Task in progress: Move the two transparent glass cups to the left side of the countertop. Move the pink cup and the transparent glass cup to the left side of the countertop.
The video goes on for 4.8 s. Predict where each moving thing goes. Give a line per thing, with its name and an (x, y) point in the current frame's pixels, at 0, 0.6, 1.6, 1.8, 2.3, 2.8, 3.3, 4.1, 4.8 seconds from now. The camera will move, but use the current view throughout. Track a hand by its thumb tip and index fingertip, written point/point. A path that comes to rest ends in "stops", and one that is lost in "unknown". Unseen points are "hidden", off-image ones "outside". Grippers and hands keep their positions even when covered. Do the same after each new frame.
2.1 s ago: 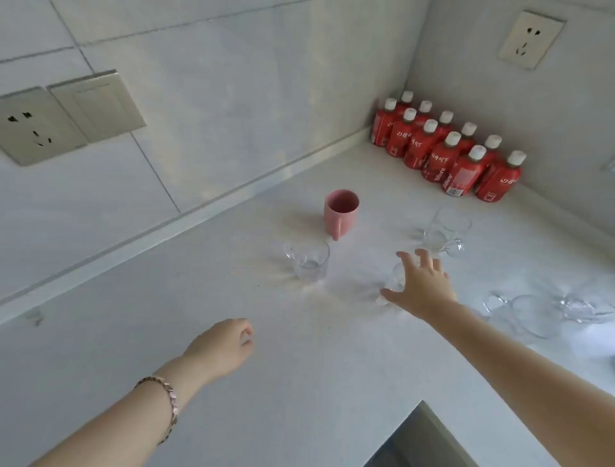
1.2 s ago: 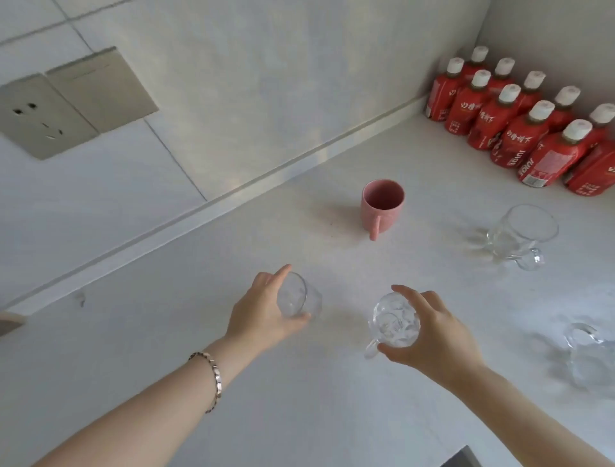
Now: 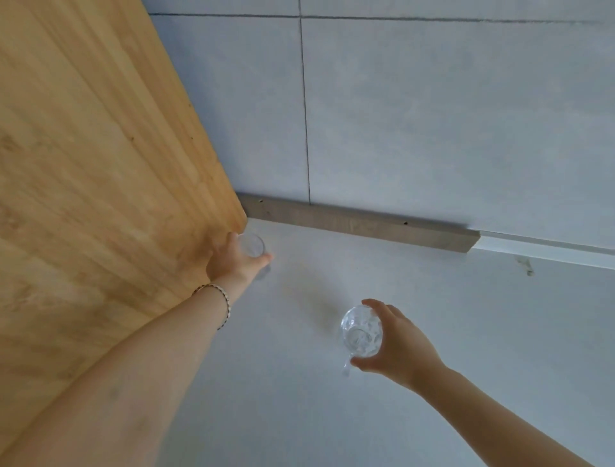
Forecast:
clear glass mug: (253, 252) (260, 224) hidden hidden hidden hidden hidden (254, 224) (254, 224)
clear patterned glass mug: (361, 331) (297, 234) (292, 229) stops
pink mug: outside outside outside outside outside outside outside (371, 295) (343, 233)
clear glass mug: outside outside outside outside outside outside outside (502, 347) (394, 258)
left hand: (273, 256)/(243, 241) (276, 225)/(246, 206) (486, 362)/(488, 367) outside outside outside outside (404, 322)/(384, 283) (351, 244)/(341, 211)
right hand: (349, 360)/(358, 297) (293, 250)/(298, 208) (609, 438)/(590, 415) outside outside outside outside (513, 379)/(513, 304) (382, 265)/(402, 229)

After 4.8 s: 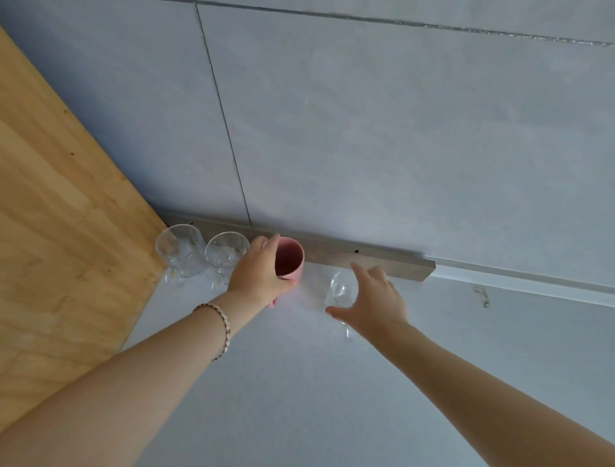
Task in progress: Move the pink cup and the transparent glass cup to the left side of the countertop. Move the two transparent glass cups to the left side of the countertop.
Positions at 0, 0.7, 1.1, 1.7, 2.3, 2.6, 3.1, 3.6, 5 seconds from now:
clear glass mug: (343, 293) (325, 274) stops
clear glass mug: hidden hidden hidden hidden hidden hidden outside outside (198, 380)
clear faceted glass mug: hidden hidden hidden hidden hidden hidden hidden outside (373, 284)
left hand: (291, 280)/(282, 239) (294, 295)/(291, 260) (530, 466)/(508, 435) outside unknown
right hand: (325, 307)/(350, 262) (339, 321)/(358, 296) outside unknown

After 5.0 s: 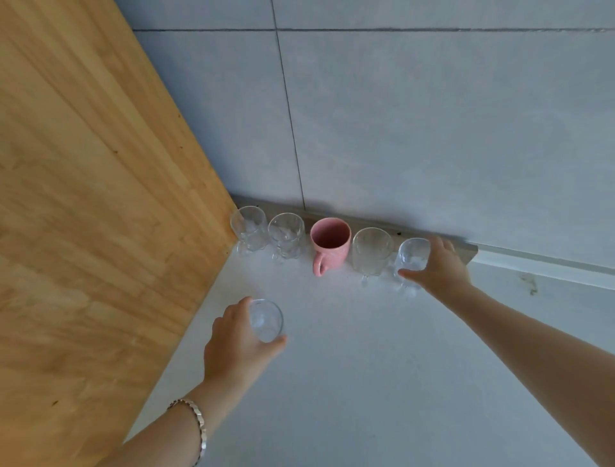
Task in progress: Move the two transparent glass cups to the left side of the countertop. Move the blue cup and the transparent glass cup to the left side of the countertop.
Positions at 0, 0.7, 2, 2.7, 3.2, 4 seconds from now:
clear glass mug: (263, 321) (226, 268) hidden hidden hidden hidden
left hand: (286, 332)/(255, 298) (249, 280)/(220, 262) unknown
right hand: (399, 274)/(427, 239) (350, 372)/(363, 346) unknown

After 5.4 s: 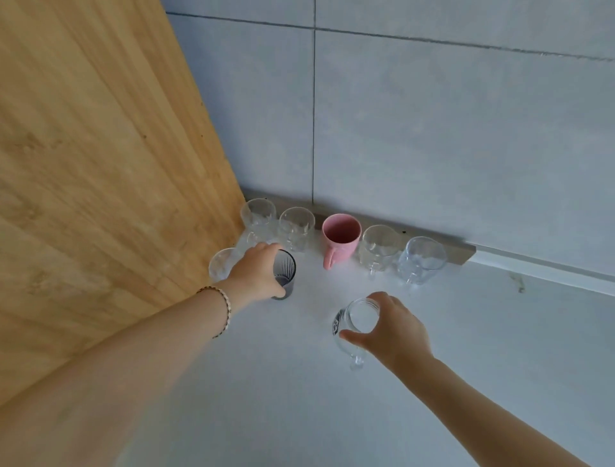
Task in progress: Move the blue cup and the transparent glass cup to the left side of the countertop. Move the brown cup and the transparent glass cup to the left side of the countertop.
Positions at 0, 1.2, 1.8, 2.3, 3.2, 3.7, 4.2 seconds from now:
glass mug with black logo: (356, 324) (315, 285) stops
left hand: (281, 292)/(282, 247) (354, 336)/(356, 314) outside unknown
right hand: (339, 329)/(364, 297) (406, 399)/(410, 375) unknown

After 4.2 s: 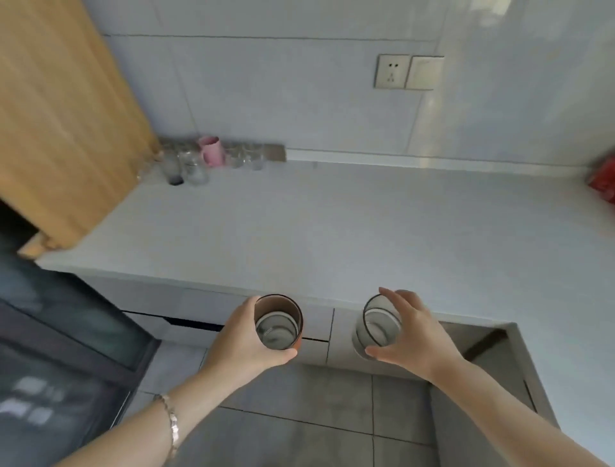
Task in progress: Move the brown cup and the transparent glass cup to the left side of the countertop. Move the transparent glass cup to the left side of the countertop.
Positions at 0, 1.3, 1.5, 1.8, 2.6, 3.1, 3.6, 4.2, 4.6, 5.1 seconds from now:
glass cup with brown band: (278, 323) (220, 161) (223, 163) (224, 164) (217, 164) stops
gray tinted glass tumbler: (378, 325) (239, 178) (239, 176) (241, 165) stops
left hand: (301, 352)/(280, 304) (219, 167)/(215, 149) (222, 168)/(219, 153) (222, 170)/(223, 148) (276, 199)/(281, 202) (476, 347)/(473, 346) outside outside outside outside
right hand: (364, 347)/(376, 283) (225, 178)/(243, 156) (225, 177)/(244, 156) (228, 166)/(247, 149) (298, 228)/(312, 230) outside outside outside outside outside

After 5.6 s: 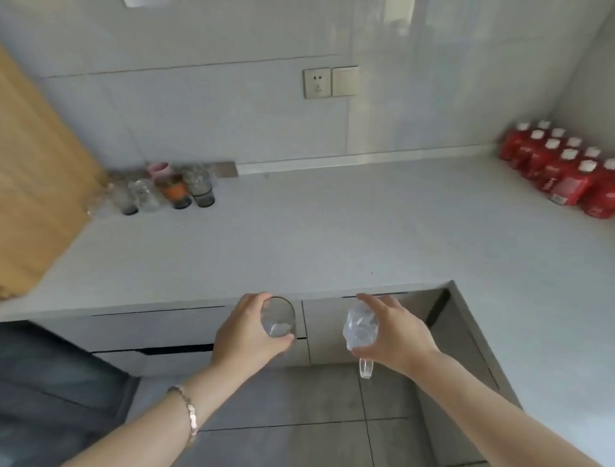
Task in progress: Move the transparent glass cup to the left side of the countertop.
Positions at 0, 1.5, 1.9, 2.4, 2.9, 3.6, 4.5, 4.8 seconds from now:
glass with red lettering: (278, 318) (65, 214) (65, 214) (47, 207) hidden hidden hidden hidden
clear glass mug: (361, 329) (94, 212) (86, 208) (84, 207) hidden hidden hidden hidden
left hand: (295, 334)/(275, 293) (71, 217)/(64, 206) (74, 219)/(67, 207) (79, 205)/(80, 196) (227, 224)/(234, 226) (479, 293)/(481, 299) outside outside
right hand: (351, 346)/(353, 289) (89, 225)/(110, 202) (82, 220)/(104, 202) (107, 220)/(123, 211) (273, 264)/(285, 266) (600, 461)/outside outside outside

